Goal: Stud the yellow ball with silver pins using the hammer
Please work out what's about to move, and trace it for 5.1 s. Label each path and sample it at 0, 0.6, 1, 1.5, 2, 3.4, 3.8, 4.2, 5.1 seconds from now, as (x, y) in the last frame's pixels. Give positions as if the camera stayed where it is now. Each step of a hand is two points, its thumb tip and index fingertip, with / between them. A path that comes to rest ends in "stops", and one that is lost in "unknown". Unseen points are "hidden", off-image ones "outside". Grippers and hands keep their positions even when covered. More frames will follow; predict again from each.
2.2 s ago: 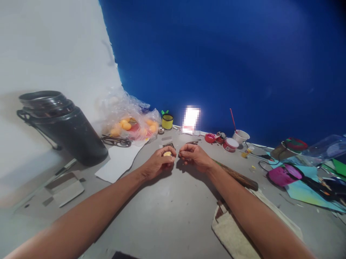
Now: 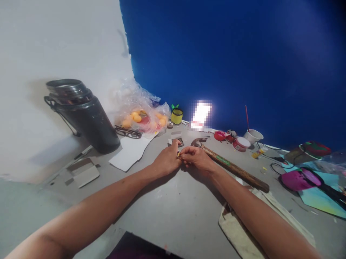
yellow ball studded with silver pins: (178, 155) (179, 156) (178, 156) (178, 156) (178, 152) (178, 157) (178, 154) (179, 150) (174, 146)
claw hammer with wooden handle: (229, 165) (229, 165) (229, 165) (229, 165) (229, 165) (229, 165) (229, 165) (225, 160) (217, 149)
left hand: (182, 159)/(181, 146) (180, 161)/(181, 146) (180, 160)/(181, 146) (178, 161)/(181, 148) (181, 157)/(179, 144) (180, 160)/(181, 150) (181, 160)/(182, 150) (186, 160)/(185, 152) (179, 155)/(178, 145)
right hand: (179, 156)/(182, 157) (178, 157)/(181, 158) (178, 158)/(181, 159) (181, 158)/(180, 159) (181, 153)/(182, 152) (180, 158)/(181, 159) (180, 158)/(180, 159) (199, 152)/(204, 149) (196, 141)/(198, 141)

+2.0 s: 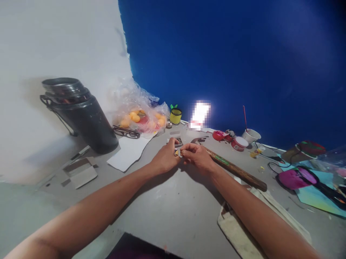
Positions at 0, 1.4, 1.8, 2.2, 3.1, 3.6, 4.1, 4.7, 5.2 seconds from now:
yellow ball studded with silver pins: (177, 153) (177, 157) (178, 154) (178, 150) (173, 146) stops
claw hammer with wooden handle: (228, 165) (228, 165) (228, 165) (224, 160) (217, 148) (219, 144) (220, 151) (223, 150) (228, 158)
left hand: (180, 157)/(178, 144) (179, 160)/(181, 150) (180, 160)/(181, 150) (185, 159)/(184, 152) (178, 155)/(177, 145) (179, 155)/(178, 144) (177, 156)/(181, 139) (182, 153)/(178, 130) (178, 140)/(183, 140)
right hand: (180, 153)/(181, 152) (179, 158)/(180, 159) (179, 158)/(179, 159) (198, 152)/(203, 149) (195, 141)/(197, 140) (194, 139)/(197, 141) (192, 143)/(194, 143) (197, 142)/(199, 140) (203, 146)/(205, 143)

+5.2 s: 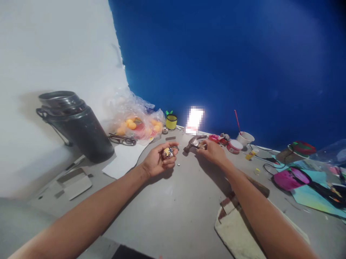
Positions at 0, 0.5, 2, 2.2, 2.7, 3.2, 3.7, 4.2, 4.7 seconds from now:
yellow ball studded with silver pins: (168, 153) (166, 155) (174, 153) (174, 156) (174, 158) (174, 160) (174, 159) (174, 157) (171, 153)
claw hammer with wooden handle: (221, 162) (224, 170) (224, 170) (224, 170) (224, 170) (224, 170) (224, 170) (224, 170) (219, 164)
small silver pin: (178, 165) (178, 165) (186, 151) (184, 153) (178, 158) (176, 160) (175, 160) hidden hidden
left hand: (172, 146)/(178, 146) (172, 145)/(172, 149) (184, 158)/(181, 152) (184, 162)/(181, 155) (179, 164)/(179, 157) (180, 165)/(178, 159) (176, 165)/(175, 160) (176, 163)/(174, 158) (180, 160)/(175, 152)
right hand: (198, 150)/(200, 148) (186, 155)/(185, 155) (188, 146)/(190, 151) (185, 152)/(185, 152) (178, 160)/(180, 160) (177, 162)/(179, 162) (177, 162)/(178, 163) (177, 160)/(177, 161) (196, 156)/(201, 154)

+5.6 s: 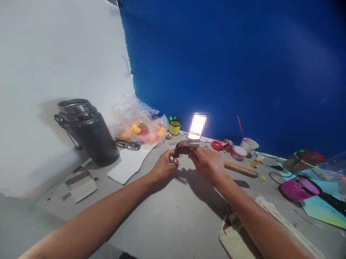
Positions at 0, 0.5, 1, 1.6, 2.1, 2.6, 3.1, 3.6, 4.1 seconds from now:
yellow ball studded with silver pins: (169, 154) (165, 151) hidden hidden hidden (178, 148) (180, 152) (181, 157) (184, 159)
claw hammer with wooden handle: (213, 160) (223, 168) (223, 172) (224, 174) (224, 173) (228, 177) stops
right hand: (192, 152)/(192, 151) (201, 153)/(202, 152) (199, 154)/(201, 151) (196, 156)/(196, 155) (197, 155)/(196, 155) (187, 152)/(183, 152) (190, 150)/(192, 150) (189, 153)/(189, 155) (192, 153)/(191, 154)

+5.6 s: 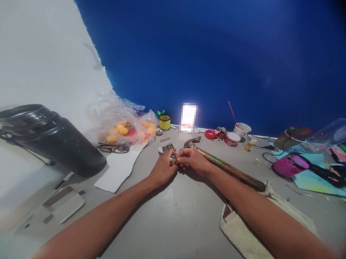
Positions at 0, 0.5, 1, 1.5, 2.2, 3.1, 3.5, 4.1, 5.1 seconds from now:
yellow ball studded with silver pins: (173, 160) (173, 159) (173, 160) (174, 160) (173, 159) (168, 155) (169, 153) (169, 153) (171, 149)
claw hammer with wooden handle: (223, 165) (223, 165) (223, 165) (223, 165) (223, 165) (213, 151) (213, 149) (211, 152) (220, 161)
left hand: (179, 164)/(176, 161) (177, 164)/(175, 161) (178, 164)/(176, 161) (177, 165)/(176, 162) (177, 164)/(176, 159) (175, 160)/(173, 151) (175, 159)/(173, 151) (175, 161)/(173, 150) (170, 147)/(173, 142)
right hand: (175, 161)/(178, 161) (174, 161)/(177, 161) (175, 161)/(178, 161) (175, 162)/(178, 162) (179, 155)/(180, 157) (187, 143)/(189, 142) (186, 143)/(188, 143) (187, 145)/(188, 143) (193, 145)/(193, 144)

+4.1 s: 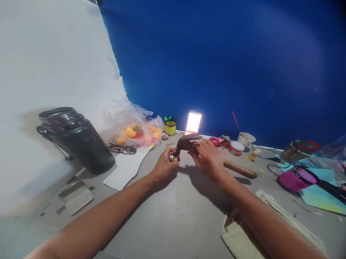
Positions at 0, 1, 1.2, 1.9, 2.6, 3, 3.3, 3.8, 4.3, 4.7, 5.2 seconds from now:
yellow ball studded with silver pins: (173, 157) (175, 153) (163, 146) (157, 144) (160, 146) (160, 145) (164, 146) (162, 146) (163, 146) (168, 148) (171, 149)
claw hammer with wooden handle: (214, 158) (222, 168) stops
left hand: (178, 164)/(177, 154) (175, 150)/(177, 146) (163, 143)/(167, 143) (158, 137)/(162, 143) (161, 139)/(165, 145) (160, 136)/(165, 143) (162, 138)/(166, 144) (161, 138)/(165, 143) (163, 140)/(166, 143) (167, 145)/(168, 143) (176, 155)/(176, 146)
right hand: (190, 149)/(191, 148) (196, 151)/(196, 150) (190, 155)/(189, 155) (174, 154)/(172, 154) (172, 157)/(172, 158) (173, 153)/(172, 154) (177, 147)/(176, 148) (171, 151)/(172, 150) (174, 146)/(173, 147) (175, 145)/(176, 145) (176, 145)/(178, 145)

